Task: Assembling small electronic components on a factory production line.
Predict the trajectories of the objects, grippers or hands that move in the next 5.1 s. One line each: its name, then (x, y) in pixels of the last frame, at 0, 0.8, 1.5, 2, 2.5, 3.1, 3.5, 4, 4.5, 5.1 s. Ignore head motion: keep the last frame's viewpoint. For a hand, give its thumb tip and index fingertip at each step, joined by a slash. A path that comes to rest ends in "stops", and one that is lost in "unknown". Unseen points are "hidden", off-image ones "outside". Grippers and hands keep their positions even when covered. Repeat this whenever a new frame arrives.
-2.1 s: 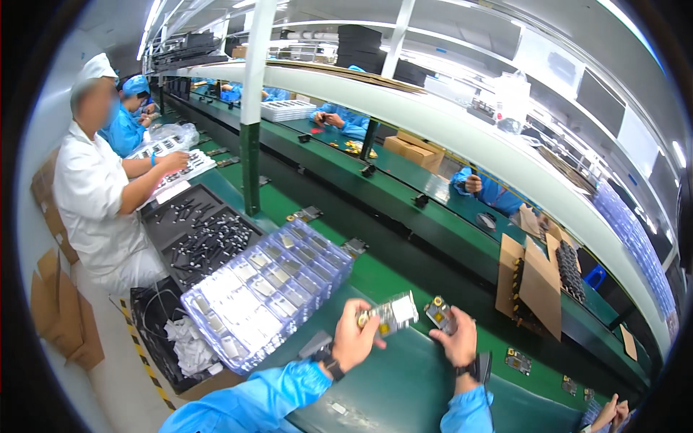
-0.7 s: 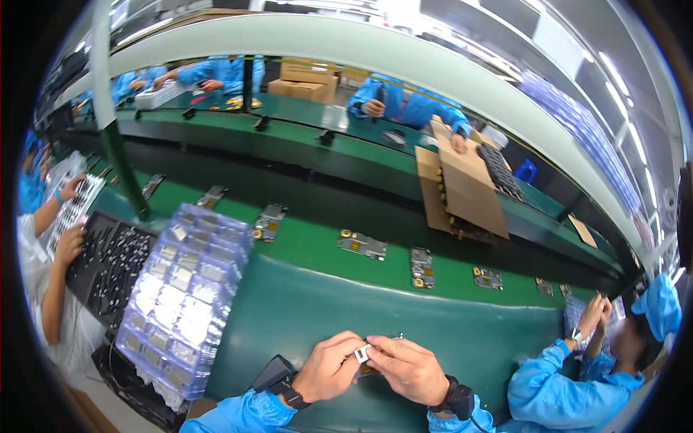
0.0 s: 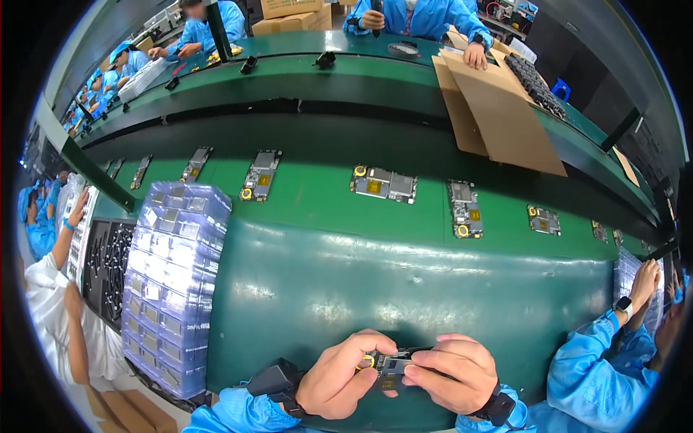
circuit board with yellow ring: (394, 366) (389, 365) (387, 362) (387, 362) (379, 361) (380, 357) (381, 324) (395, 267) (399, 242) (327, 157)
circuit board with yellow ring: (196, 165) (196, 165) (196, 165) (196, 165) (196, 165) (196, 165) (196, 165) (196, 165) (272, 152) (332, 268)
small metal shield cover: (394, 365) (385, 362) (383, 358) (381, 355) (375, 352) (378, 345) (373, 321) hidden hidden hidden
left hand: (372, 368)/(392, 345) (368, 363)/(386, 346) (372, 354)/(381, 341) (370, 355)/(376, 342) (362, 352)/(364, 336) (362, 342)/(363, 324) (369, 325)/(364, 297) (298, 201)/(283, 184) (263, 164)/(253, 161) (315, 281)/(315, 247)
right hand: (406, 377)/(407, 369) (403, 374)/(395, 364) (401, 367)/(392, 358) (388, 367)/(385, 360) (386, 352)/(388, 337) (388, 352)/(387, 332) (380, 335)/(386, 301) (389, 301)/(402, 260) (403, 276)/(409, 247) (327, 182)/(336, 150)

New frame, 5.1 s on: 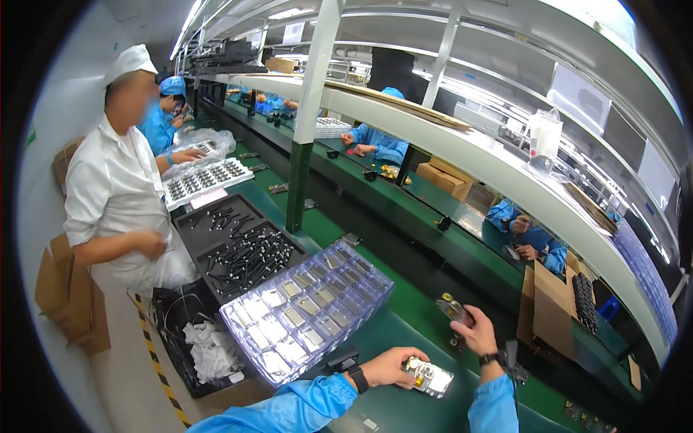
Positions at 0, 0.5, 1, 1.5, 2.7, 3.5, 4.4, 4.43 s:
circuit board with yellow ring: (454, 310) (441, 321) stops
circuit board with yellow ring: (428, 377) (422, 376) (418, 375) (428, 376) (464, 385) (461, 386) stops
small metal shield cover: hidden hidden hidden (442, 393) (438, 412) (437, 412) stops
left hand: (417, 378)/(427, 359) (418, 378)/(424, 367) (425, 383)/(436, 365) (437, 397)/(443, 376) (428, 410)/(442, 401) (429, 412)/(443, 401) (424, 406)/(434, 399) (424, 406)/(433, 399)
right hand: (453, 325)/(466, 309) (328, 322)/(328, 311) (279, 368)/(279, 356) (440, 397)/(443, 387) (438, 423)/(447, 413) (437, 421)/(445, 412) (428, 422)/(436, 412) (428, 422)/(436, 411)

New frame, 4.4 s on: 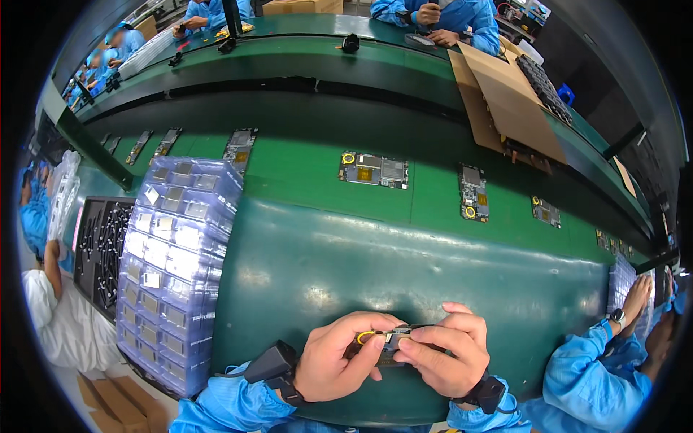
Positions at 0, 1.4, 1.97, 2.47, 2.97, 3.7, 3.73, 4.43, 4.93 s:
circuit board with yellow ring: (394, 345) (404, 310) (406, 305) (404, 312) (400, 311) (408, 327) (406, 328) (406, 333) (400, 329)
small metal shield cover: (396, 340) hidden hidden (390, 323) (384, 321) (383, 337) (382, 338) (387, 344) (387, 338)
left hand: (377, 340)/(388, 322) (376, 332)/(374, 320) (370, 326)/(376, 313) (371, 326)/(370, 307) (367, 321)/(363, 306) (367, 334)/(360, 319) (369, 335)/(362, 320) (369, 341)/(367, 324) (371, 330)/(372, 312)
right hand: (400, 355)/(402, 344) (415, 374)/(416, 366) (422, 356)/(423, 345) (437, 350)/(437, 338) (434, 354)/(431, 344) (402, 329)/(407, 313) (398, 336)/(401, 320) (401, 343)/(401, 328) (399, 343)/(395, 318)

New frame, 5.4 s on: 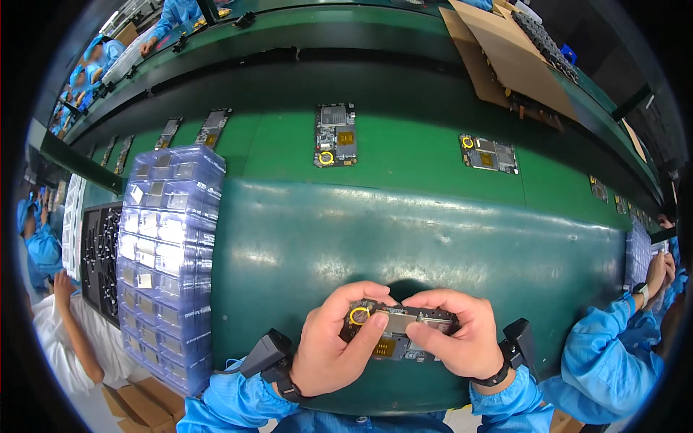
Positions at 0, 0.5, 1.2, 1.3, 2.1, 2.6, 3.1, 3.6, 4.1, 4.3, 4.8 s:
circuit board with yellow ring: (401, 332) (398, 260) (378, 142) (375, 128) stops
circuit board with yellow ring: (213, 127) (213, 127) (213, 127) (213, 127) (213, 127) (213, 127) (213, 127) (213, 127) (213, 127) (287, 130) (410, 336)
small metal shield cover: (398, 323) (379, 269) hidden hidden hidden hidden hidden hidden hidden hidden hidden
small metal shield cover: hidden hidden hidden hidden hidden hidden (195, 155) (437, 249) (429, 252) (432, 251) (412, 309)
left hand: (383, 320)/(383, 294) (369, 267)/(357, 236) (359, 229)/(342, 212) (356, 221)/(345, 206) (369, 205)/(357, 192) (378, 230)/(360, 209) (343, 212)/(343, 201) (365, 220)/(357, 204) (299, 148)/(271, 144) (275, 143)/(259, 134) (380, 313)/(393, 280)
right hand: (411, 330)/(408, 304) (395, 308)/(395, 260) (214, 198)/(212, 179) (186, 287)/(177, 273) (181, 183)/(186, 169) (194, 162)/(201, 153) (207, 157)/(217, 152) (448, 262)/(449, 253) (440, 261)/(441, 252) (446, 262)/(447, 253) (443, 324)/(433, 310)

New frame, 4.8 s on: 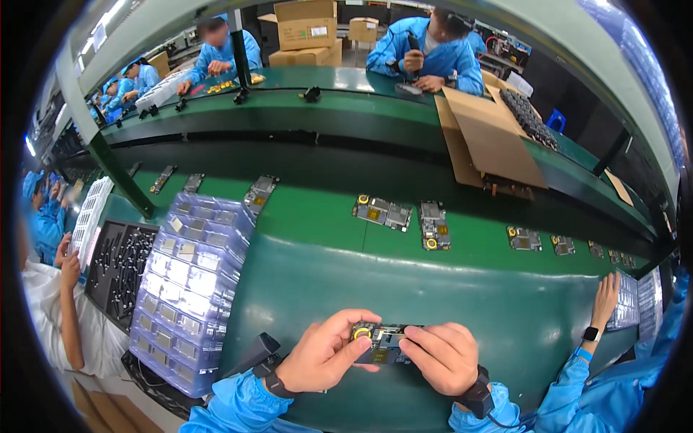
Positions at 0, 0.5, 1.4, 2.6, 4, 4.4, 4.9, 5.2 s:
circuit board with yellow ring: (388, 343) (391, 359) (389, 359) (381, 362) (383, 362) (381, 333) (335, 195) (311, 186)
small metal shield cover: (392, 340) (391, 350) (387, 350) (383, 350) (383, 345) (374, 327) hidden hidden
left hand: (367, 340)/(378, 317) (369, 352)/(380, 327) (369, 355)/(378, 329) (366, 354)/(370, 331) (370, 342)/(372, 329) (364, 322)/(361, 301) (344, 284)/(347, 270) (362, 286)/(360, 270)
right hand: (417, 354)/(408, 339) (413, 360)/(404, 351) (410, 360)/(399, 350) (404, 362)/(396, 352) (393, 346)/(390, 336) (386, 355)/(391, 315) (326, 218)/(326, 196) (268, 200)/(268, 186)

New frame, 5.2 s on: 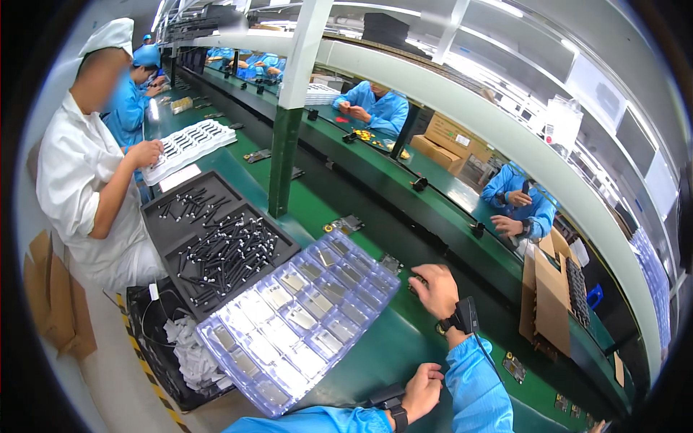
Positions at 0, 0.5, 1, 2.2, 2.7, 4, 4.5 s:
circuit board with yellow ring: (418, 281) (434, 301) stops
circuit board with yellow ring: (390, 263) (390, 263) (390, 263) (390, 263) (422, 289) (478, 414) (478, 414)
small metal shield cover: hidden hidden hidden (458, 400) (463, 396) (452, 423) (451, 422)
left hand: (436, 379)/(437, 367) (444, 392)/(439, 377) (433, 387)/(428, 372) (415, 323)/(413, 302) (397, 288)/(396, 268) (447, 417)/(453, 412) (448, 416)/(454, 411)
right hand: (408, 285)/(412, 273) (350, 279)/(358, 276) (353, 280)/(358, 282) (458, 412)/(461, 407) (462, 405)/(464, 401) outside/(464, 425) outside/(463, 425)

